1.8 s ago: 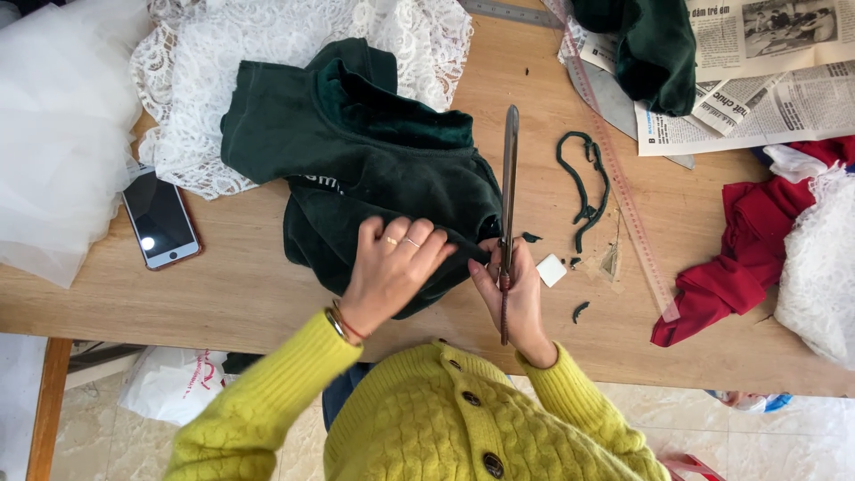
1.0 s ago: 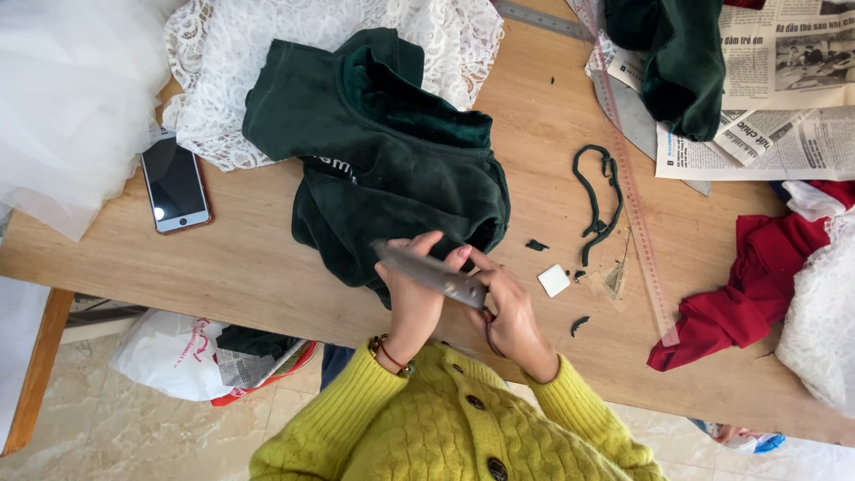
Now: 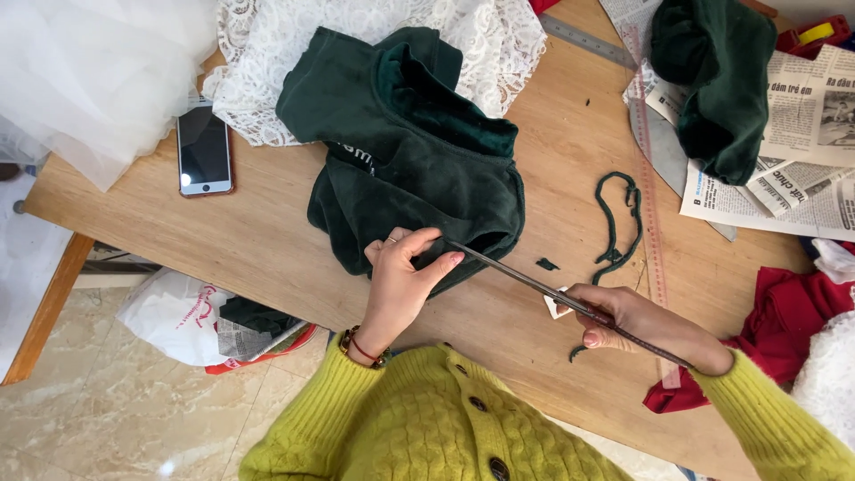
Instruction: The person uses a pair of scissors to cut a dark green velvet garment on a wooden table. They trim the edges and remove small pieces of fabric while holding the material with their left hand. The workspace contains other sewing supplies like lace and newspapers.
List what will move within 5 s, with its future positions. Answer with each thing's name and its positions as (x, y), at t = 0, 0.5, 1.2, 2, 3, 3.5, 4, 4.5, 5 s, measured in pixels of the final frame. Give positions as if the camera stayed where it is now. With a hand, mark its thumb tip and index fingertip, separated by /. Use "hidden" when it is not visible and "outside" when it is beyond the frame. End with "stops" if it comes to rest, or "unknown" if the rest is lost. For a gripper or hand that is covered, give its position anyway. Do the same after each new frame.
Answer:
large tailor's scissors: (561, 297) (557, 297) (557, 297) (554, 254) (592, 171) (580, 192) (452, 196) (604, 155) (566, 209)
left hand: (460, 259)/(445, 237) (462, 256)/(453, 241) (465, 261)/(454, 241) (487, 278)/(473, 249) (419, 215)/(415, 225) (475, 276)/(479, 287) (454, 268)/(450, 250) (411, 219)/(414, 178) (443, 211)/(439, 187)
right hand: (576, 338)/(553, 313) (561, 332)/(561, 323) (566, 334)/(555, 322) (545, 301)/(553, 279) (520, 181)/(542, 196) (511, 213)/(534, 221) (479, 238)/(480, 215) (517, 162)/(545, 176) (517, 254)/(543, 247)

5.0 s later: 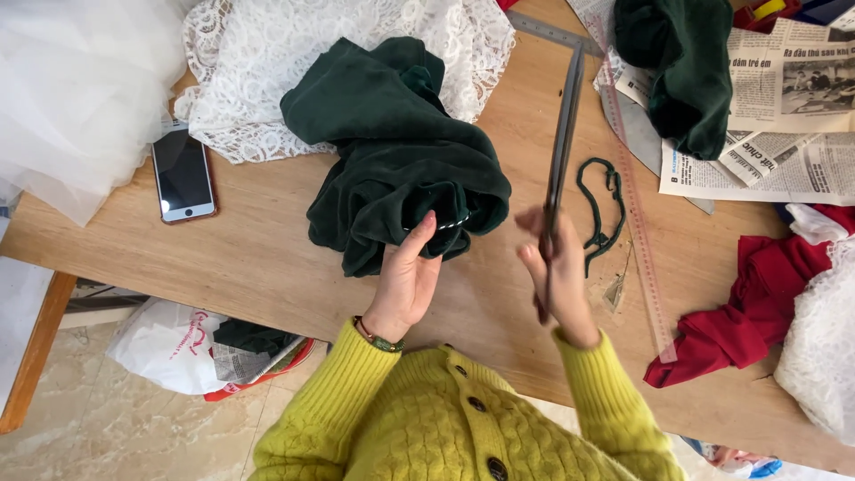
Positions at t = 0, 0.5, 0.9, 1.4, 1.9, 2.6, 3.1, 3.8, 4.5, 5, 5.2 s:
large tailor's scissors: (554, 198) (515, 335) (511, 331) (515, 344) (514, 357) (512, 356) (503, 345) (498, 342) (494, 339) (505, 357) (526, 376)
dark green velvet garment: (398, 158) (405, 157) (409, 157) (404, 164) (397, 172) (396, 178) stops
left hand: (436, 212)/(429, 188) (450, 227)/(431, 199) (461, 245)/(439, 220) (444, 254)/(435, 237) (434, 269)/(412, 240) (440, 284)/(413, 244) (452, 287)/(417, 250) (450, 283)/(418, 252) (457, 288)/(427, 256) (458, 290)/(427, 251) (455, 288)/(418, 246)
right hand: (512, 247)/(536, 237) (535, 383)/(502, 363) (521, 373)/(496, 347) (534, 391)/(506, 370) (539, 400)/(506, 382) (527, 405)/(503, 372) (522, 408)/(494, 363) (517, 402)/(486, 361) (501, 378)/(499, 374) (522, 399)/(498, 385) (547, 419)/(506, 373)

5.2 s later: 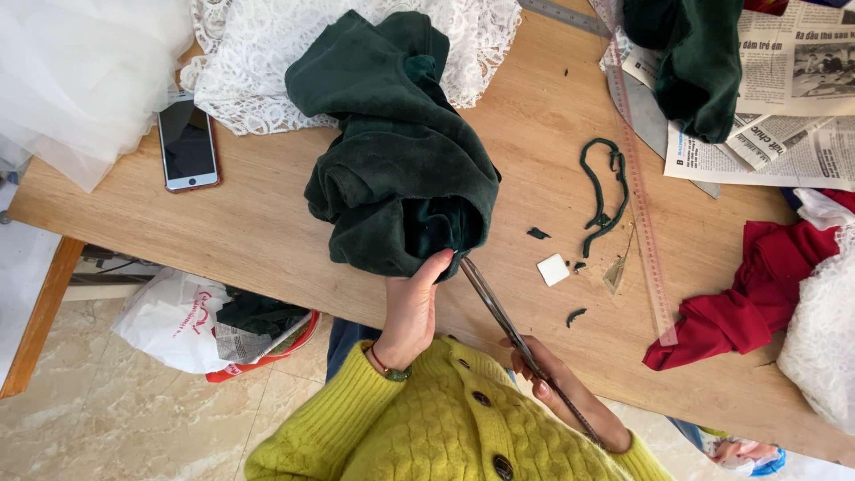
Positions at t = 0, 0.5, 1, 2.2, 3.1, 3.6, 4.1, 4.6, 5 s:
large tailor's scissors: (518, 345) (511, 338) (522, 344) (503, 339) (502, 343) (512, 347) (508, 343) (508, 343) (506, 332)
left hand: (449, 253)/(414, 214) (453, 254)/(439, 230) (461, 262)/(446, 236) (491, 283)/(472, 307) (493, 280)/(485, 296) (461, 275)/(462, 250) (441, 263)/(434, 248) (429, 247)/(427, 228) (435, 249)/(424, 225)
right hand: (537, 384)/(500, 345) (532, 380)/(489, 343) (541, 388)/(505, 349) (512, 371)/(508, 378) (505, 366)/(502, 375) (524, 386)/(512, 381) (525, 374)/(503, 377) (528, 378)/(510, 378) (513, 375)/(499, 359)

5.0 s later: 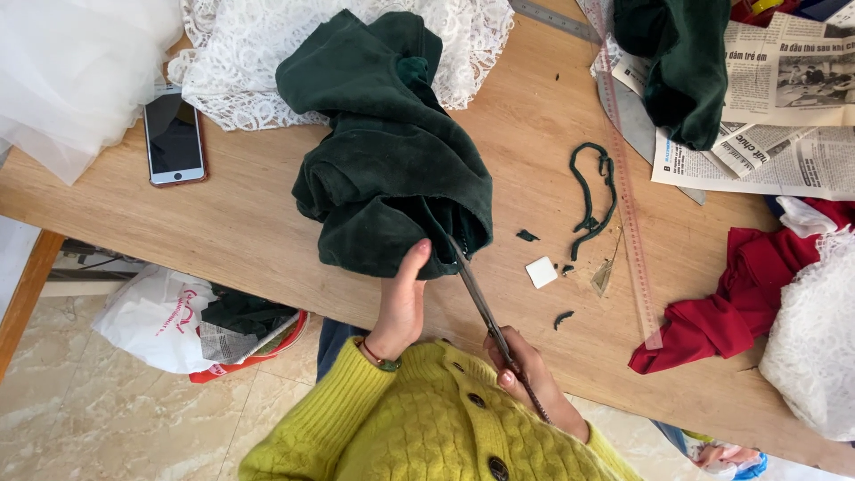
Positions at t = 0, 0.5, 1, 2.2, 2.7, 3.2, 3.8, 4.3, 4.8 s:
large tailor's scissors: (496, 333) (498, 328) (500, 324) (502, 333) (506, 336) (503, 331) (515, 331) (506, 293) (416, 198)
dark green velvet garment: (387, 144) (390, 146) (391, 146) (393, 147) (394, 149) (394, 149) (396, 146) (385, 122) (241, 114)
left hand: (426, 248)/(416, 224) (436, 248)/(408, 223) (442, 248)/(409, 218) (450, 261)/(417, 230) (446, 258)/(411, 228) (452, 260)/(424, 233) (430, 297)/(424, 245) (406, 169)/(415, 173) (163, 104)/(215, 80)
right hand: (502, 376)/(489, 359) (487, 373)/(499, 332) (479, 375)/(514, 335) (491, 371)/(509, 341) (522, 382)/(503, 369) (497, 377)/(506, 343) (528, 378)/(508, 359) (495, 340)/(508, 303) (378, 231)/(397, 226)

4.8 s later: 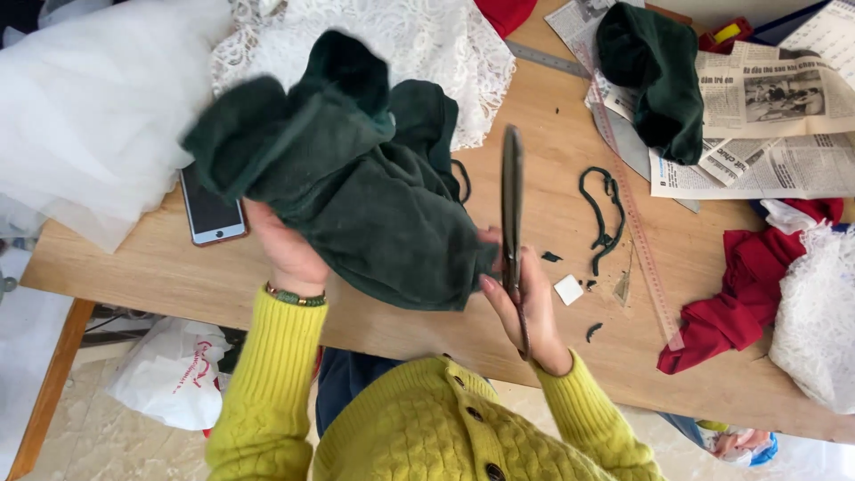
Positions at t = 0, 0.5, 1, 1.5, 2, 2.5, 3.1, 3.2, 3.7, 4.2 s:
large tailor's scissors: (512, 247) (388, 180) (441, 80) (434, 192) (411, 253) (489, 190) (518, 172) (519, 171) (519, 206) (522, 206)
dark green velvet garment: (354, 180) (343, 182) (340, 160) (356, 173) (356, 208) (373, 211) (387, 197) (388, 192) (398, 190) (398, 183)
left hand: (279, 173)/(321, 149) (279, 227)/(294, 208) (300, 177)/(333, 152) (313, 191)/(340, 178) (326, 253)/(384, 240) (376, 273)/(395, 251) (320, 204)/(286, 189) (432, 234)/(413, 191) (426, 213)/(423, 211) (456, 227)/(453, 210)
right hand: (481, 278)/(492, 272) (375, 210)/(383, 208) (411, 129)/(419, 117) (417, 231)/(434, 226) (390, 279)/(406, 287) (439, 227)/(458, 225) (482, 202)/(500, 206) (479, 199)/(499, 201) (461, 248)/(495, 237) (483, 235)/(505, 233)

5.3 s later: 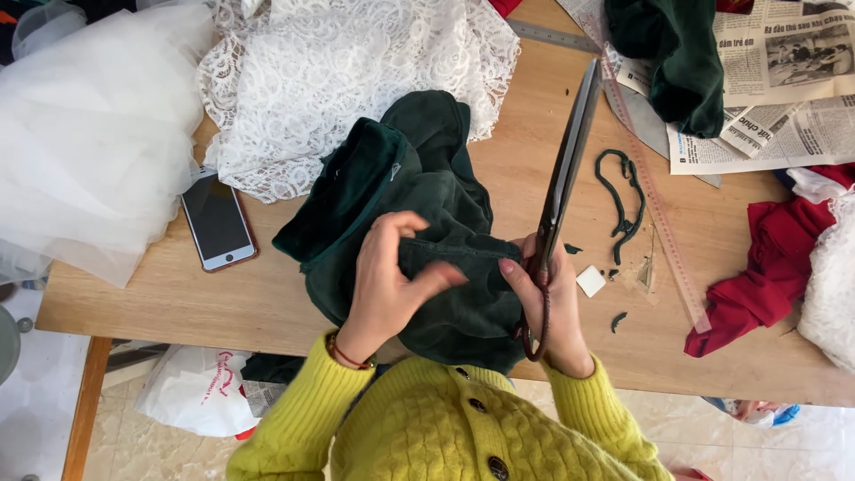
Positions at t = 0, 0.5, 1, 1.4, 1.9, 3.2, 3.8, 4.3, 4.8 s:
large tailor's scissors: (550, 224) (581, 236) (562, 266) (562, 266) (557, 266) (557, 259) (566, 262) (560, 258) (545, 250)
dark green velvet garment: (414, 224) (431, 218) (432, 221) (429, 221) (425, 220) (433, 223) (415, 218) (425, 224) (429, 222)
left hand: (462, 275)/(425, 226) (470, 241)/(475, 228) (456, 233)/(458, 215) (450, 227)/(449, 212) (446, 221)/(444, 210) (467, 237)/(458, 219) (392, 230)/(398, 203) (439, 239)/(427, 220) (443, 244)/(434, 215)
right hand: (498, 258)/(518, 259) (552, 289)/(570, 239) (549, 308)/(576, 248) (557, 309)/(573, 252) (549, 308)/(564, 257) (551, 289)/(575, 257) (562, 296)/(587, 259) (556, 303)/(577, 256) (541, 314)/(549, 244)

